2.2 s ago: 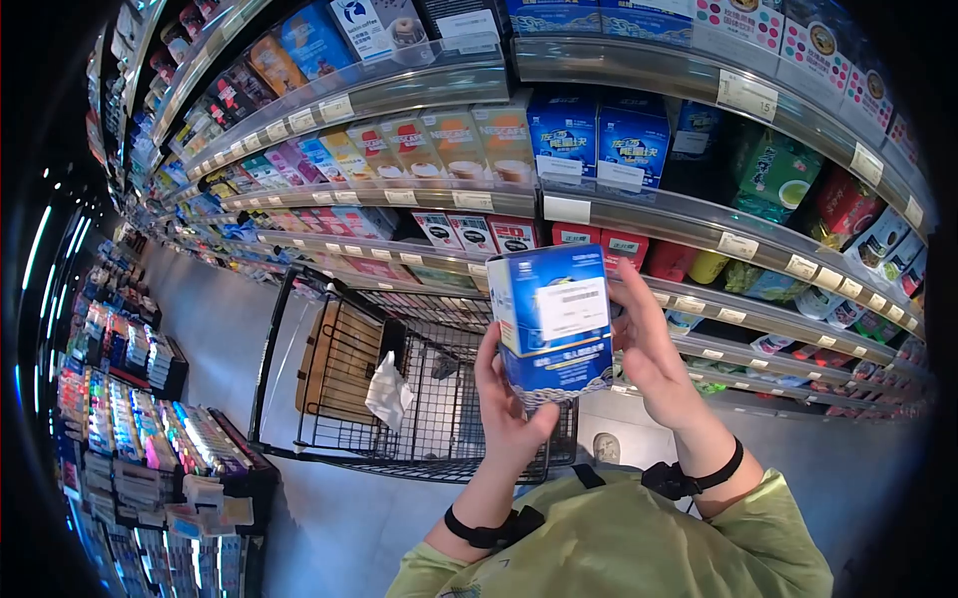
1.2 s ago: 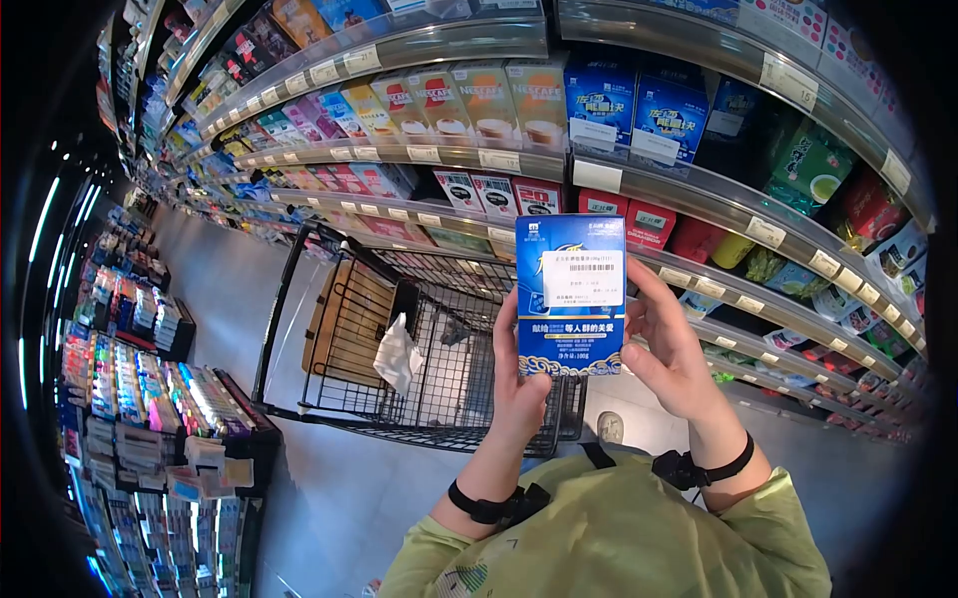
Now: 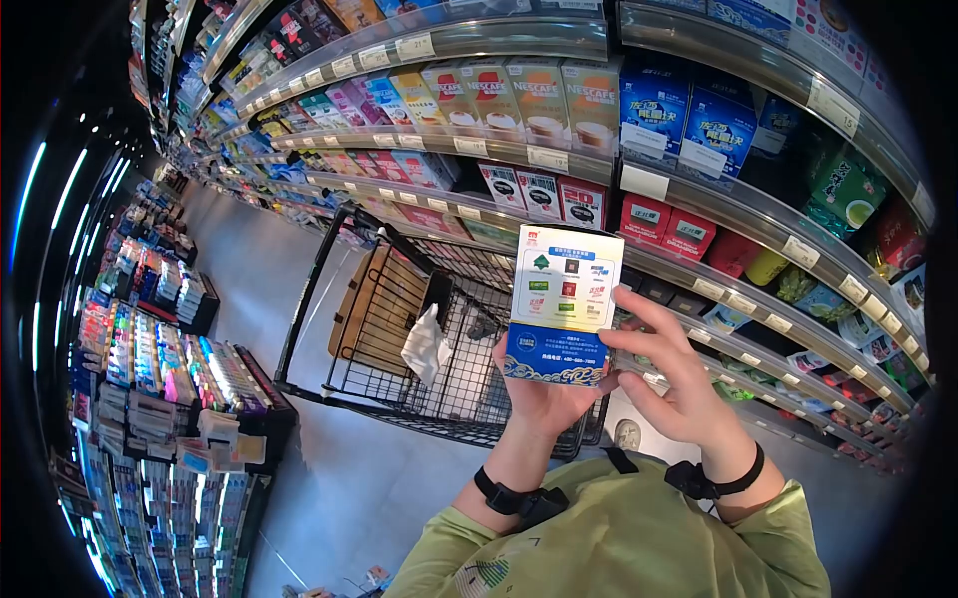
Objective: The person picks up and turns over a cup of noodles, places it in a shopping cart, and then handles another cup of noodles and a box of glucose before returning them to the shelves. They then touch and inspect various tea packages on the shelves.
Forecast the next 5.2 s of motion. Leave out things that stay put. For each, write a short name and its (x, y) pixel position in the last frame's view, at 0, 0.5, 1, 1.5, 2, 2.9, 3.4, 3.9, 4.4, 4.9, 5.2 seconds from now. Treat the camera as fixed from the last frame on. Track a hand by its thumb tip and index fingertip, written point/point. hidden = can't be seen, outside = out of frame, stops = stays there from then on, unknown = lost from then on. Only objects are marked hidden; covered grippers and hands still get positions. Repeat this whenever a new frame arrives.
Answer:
blue box with white label: (563, 305) (580, 294) (585, 294) (603, 314) (591, 323) (593, 332) (602, 292) (624, 289) (723, 281) (799, 191) (798, 159)
left hand: (499, 331)/(581, 295) (525, 336)/(582, 298) (534, 321)/(573, 297) (535, 312)/(579, 330) (556, 332)/(542, 302) (563, 332)/(548, 296) (591, 343)/(553, 284) (606, 344)/(571, 280) (658, 347)/(661, 295) (759, 256)/(748, 200) (769, 228)/(751, 172)
right hand: (628, 380)/(606, 337) (627, 368)/(622, 310) (632, 354)/(624, 297) (634, 329)/(638, 283) (619, 362)/(642, 330) (613, 381)/(639, 333) (635, 365)/(649, 319) (641, 360)/(668, 290) (714, 340)/(756, 253) (796, 234)/(840, 184) (798, 204)/(831, 174)

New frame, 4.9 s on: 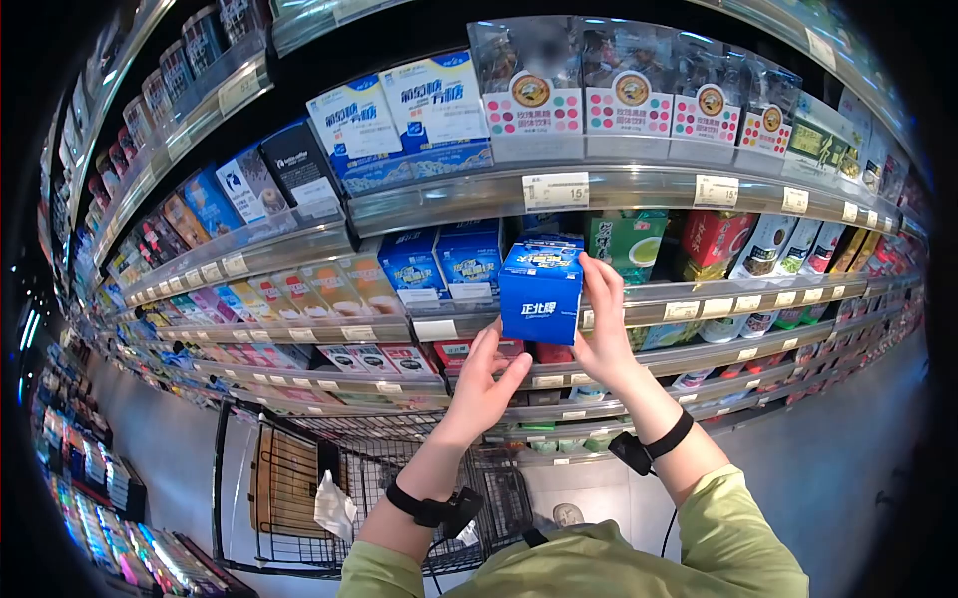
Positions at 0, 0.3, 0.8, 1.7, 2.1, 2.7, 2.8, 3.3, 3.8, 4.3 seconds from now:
blue box with white label: (542, 290) (539, 257) stops
white and blue glucose box with brown top: (440, 111) (440, 111) (440, 111) (441, 109) (434, 97) (388, 311) (401, 364) (356, 413) (317, 434) (302, 442)
left hand: (527, 361)/(508, 315) (530, 332)/(506, 289) (553, 326)/(514, 278) (451, 406)/(435, 352) (434, 423)/(418, 373) (402, 476)/(332, 394) (383, 494)/(318, 402) (340, 484)/(325, 448) (306, 499)/(310, 468) (334, 492)/(263, 492)
right hand: (563, 321)/(584, 256) (558, 293)/(585, 246) (563, 267)/(569, 248) (424, 112)/(436, 51) (429, 140)/(403, 46) (381, 392)/(331, 238) (374, 418)/(354, 288) (333, 441)/(340, 342) (311, 480)/(302, 388) (319, 480)/(312, 399)

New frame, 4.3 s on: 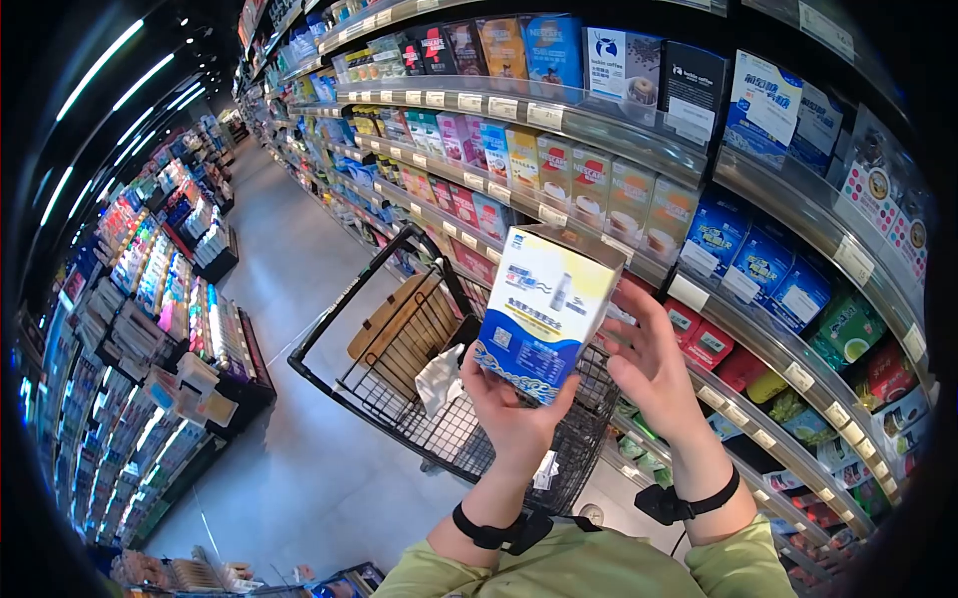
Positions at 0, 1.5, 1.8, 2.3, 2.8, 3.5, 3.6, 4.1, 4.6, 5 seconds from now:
white and blue glucose box with brown top: (548, 312) (563, 315) (563, 321) (559, 335) (569, 344) (573, 341) (575, 335) (621, 373) (830, 238) (865, 156)
left hand: (576, 380)/(487, 337) (509, 360)/(490, 322) (513, 365)/(503, 325) (494, 350)/(534, 344) (501, 348)/(549, 352) (522, 357)/(549, 345) (541, 374)/(542, 338) (587, 430)/(578, 335) (670, 415)/(674, 325) (774, 343)/(789, 249)
right hand: (608, 363)/(626, 283) (591, 361)/(611, 289) (593, 364)/(609, 294) (619, 335)/(599, 316) (617, 339)/(602, 320) (623, 344)/(609, 322) (630, 346)/(614, 319) (663, 364)/(667, 321) (839, 317)/(875, 225) (865, 219)/(898, 157)

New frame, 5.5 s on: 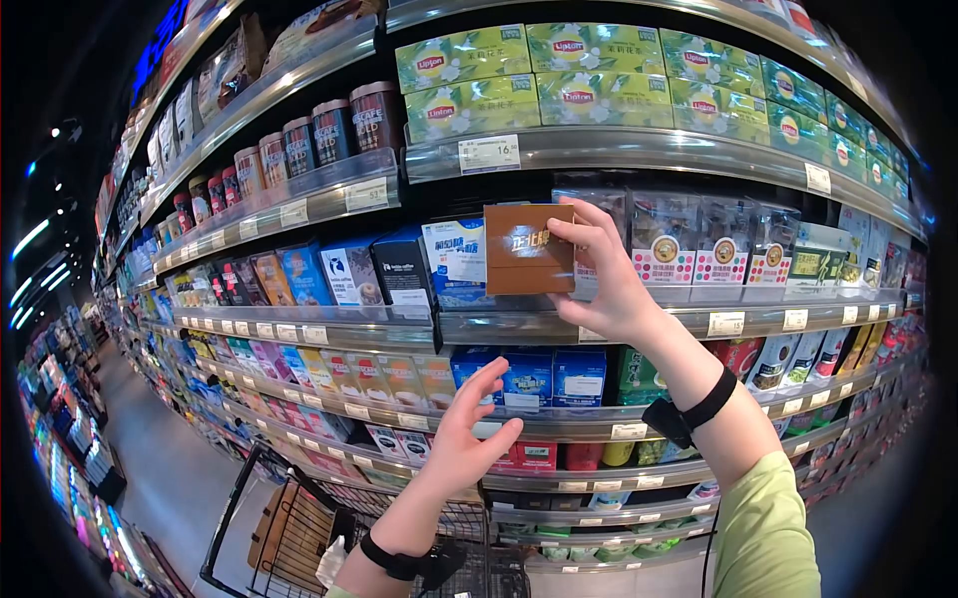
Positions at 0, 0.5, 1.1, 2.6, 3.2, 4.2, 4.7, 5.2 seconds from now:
white and blue glucose box with brown top: (528, 250) (523, 230) (519, 254) (532, 258) stops
left hand: (518, 427)/(499, 364) (516, 398)/(504, 336) (510, 385)/(505, 327) (523, 257)/(523, 210) (520, 266)/(523, 208) (581, 354)/(595, 312) (722, 402)/(691, 364) (705, 371)/(699, 362)
right hand: (553, 297)/(552, 225) (552, 262)/(546, 197) (541, 229)/(539, 204) (638, 212)/(642, 186) (723, 207)/(727, 183) (777, 312)/(776, 304) (750, 404)/(750, 391) (755, 407)/(758, 387)

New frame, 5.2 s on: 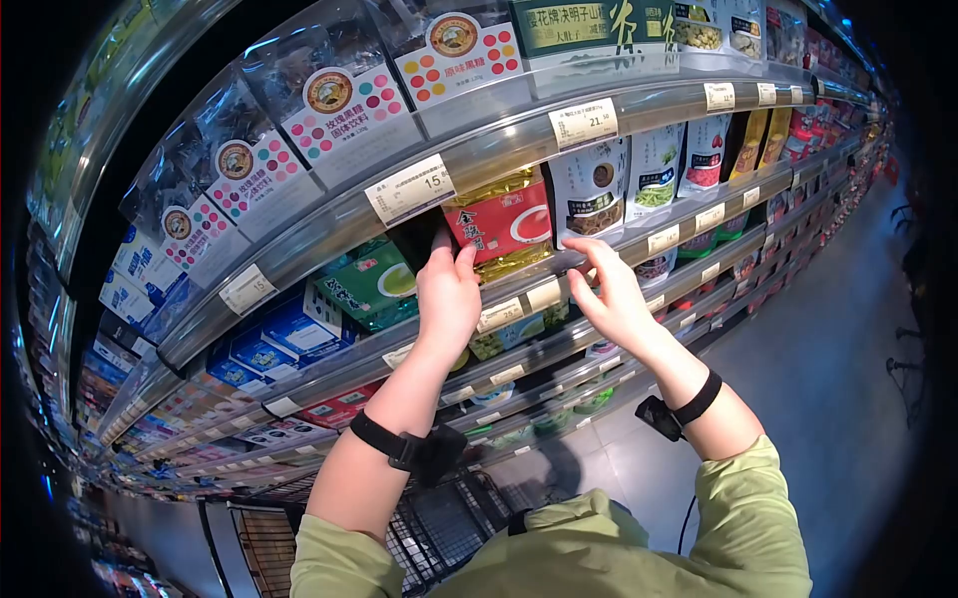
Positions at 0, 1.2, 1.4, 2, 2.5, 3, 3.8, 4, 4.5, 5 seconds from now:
red and gold tea package: (501, 223) (520, 218) (520, 216) (476, 232) (456, 239) (468, 237) (482, 231) stops
left hand: (469, 247)/(460, 235) (508, 321)/(465, 269) (513, 324)/(463, 273) (476, 329)/(435, 281) (474, 335)/(431, 284) (479, 336)/(437, 283) (491, 335)/(444, 276) (496, 337)/(448, 278) (478, 344)/(448, 297) (487, 429)/(487, 411)
right hand: (573, 276)/(569, 244) (569, 272)/(555, 229) (569, 275)/(553, 229) (541, 295)/(530, 244) (534, 302)/(526, 245) (543, 292)/(534, 243) (549, 287)/(540, 244) (551, 285)/(543, 242) (569, 295)/(557, 257) (536, 336)/(535, 311)

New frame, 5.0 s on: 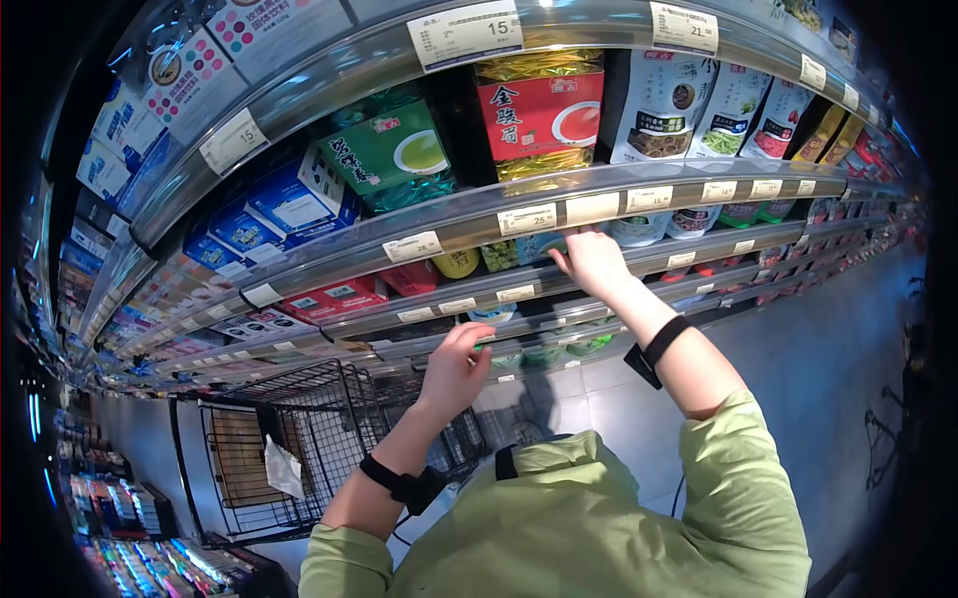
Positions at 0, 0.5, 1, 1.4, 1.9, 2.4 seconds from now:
left hand: (488, 350)/(492, 329) (476, 366)/(479, 346) (456, 372)/(456, 351) (383, 324)/(357, 282) (390, 300)/(363, 257) (390, 271)/(373, 253)
right hand: (559, 257)/(564, 230) (562, 252)/(569, 235) (516, 272)/(518, 237) (438, 256)/(449, 241) (448, 253)/(458, 245) (460, 263)/(470, 244)

